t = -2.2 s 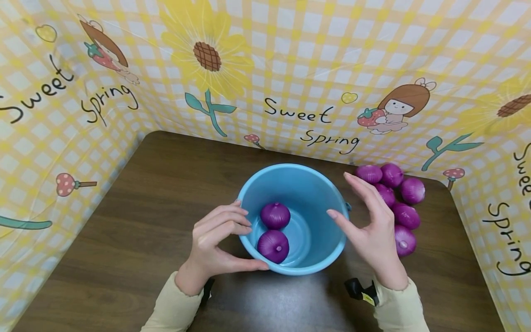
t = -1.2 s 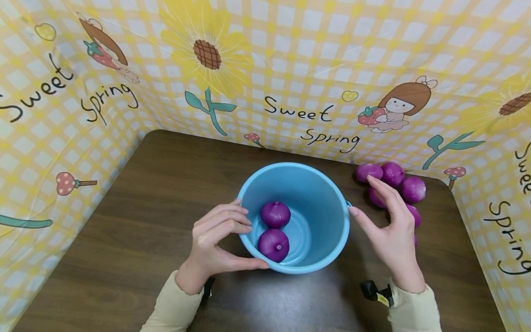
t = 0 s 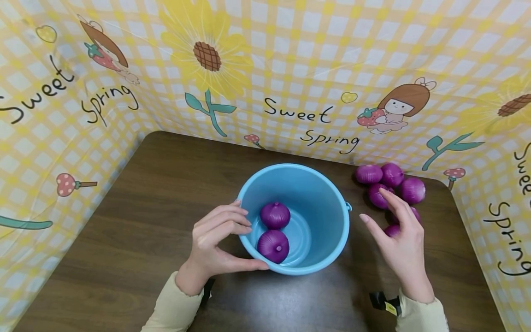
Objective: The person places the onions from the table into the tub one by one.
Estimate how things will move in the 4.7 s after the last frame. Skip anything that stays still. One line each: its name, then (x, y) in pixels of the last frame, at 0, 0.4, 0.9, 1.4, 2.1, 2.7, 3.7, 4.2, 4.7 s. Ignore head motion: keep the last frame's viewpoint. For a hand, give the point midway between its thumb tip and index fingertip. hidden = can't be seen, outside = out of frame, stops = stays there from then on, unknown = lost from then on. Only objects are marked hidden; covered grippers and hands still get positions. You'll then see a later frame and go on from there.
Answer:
right hand: (360, 202) (364, 205) (371, 209) (379, 215) (389, 224) (396, 231) (391, 238) stops

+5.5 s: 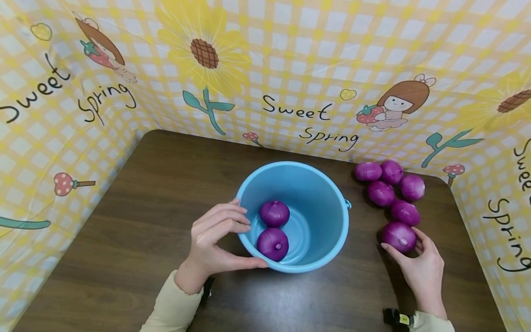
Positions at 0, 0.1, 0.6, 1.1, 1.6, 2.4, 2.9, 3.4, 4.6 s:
purple onion: (399, 238) (399, 238) (400, 238) (399, 236) (398, 234) (395, 230) (393, 227) (394, 222) (393, 210)
right hand: (387, 234) (387, 234) (389, 234) (387, 232) (386, 230) (383, 227) (382, 224) (382, 220) (381, 210)

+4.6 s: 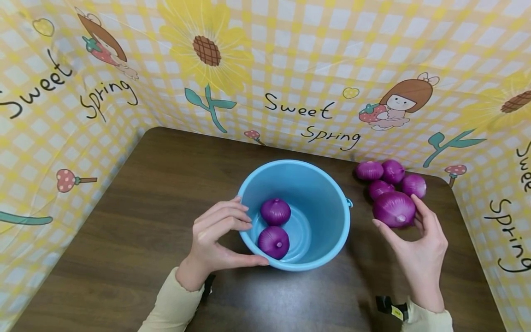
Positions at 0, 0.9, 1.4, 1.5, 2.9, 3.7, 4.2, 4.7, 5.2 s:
purple onion: (394, 209) (392, 202) (389, 200) (388, 199) (378, 195) (362, 201) (351, 207) (340, 211) (333, 216)
right hand: (382, 209) (379, 202) (377, 201) (376, 201) (366, 195) (352, 200) (341, 208) (331, 212) (325, 216)

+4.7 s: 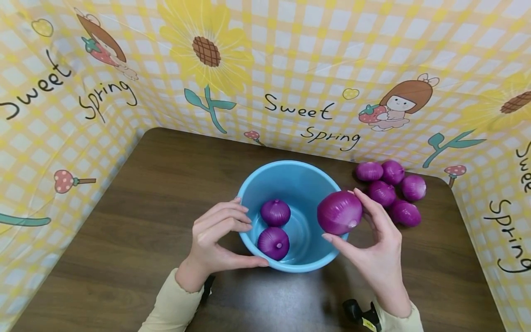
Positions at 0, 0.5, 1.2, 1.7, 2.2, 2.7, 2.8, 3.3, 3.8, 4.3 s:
purple onion: (340, 212) (333, 217) (302, 233) stops
right hand: (331, 213) (325, 217) (325, 214) (331, 211) (338, 208) (349, 205) (351, 204) (366, 200) (383, 195) (401, 190)

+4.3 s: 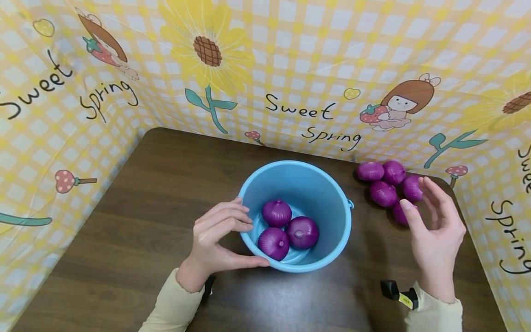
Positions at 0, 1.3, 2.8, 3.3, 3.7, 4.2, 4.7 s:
right hand: (403, 191) (416, 186) (397, 206) stops

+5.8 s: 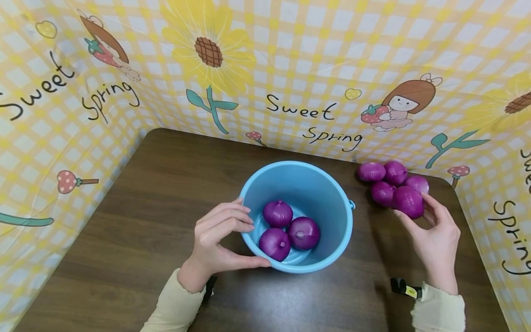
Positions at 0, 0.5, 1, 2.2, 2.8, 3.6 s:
purple onion: (407, 202) (403, 199) (397, 196) (384, 191) (377, 186) (348, 189)
right hand: (398, 202) (394, 198) (387, 196) (377, 191) (370, 187) (343, 189)

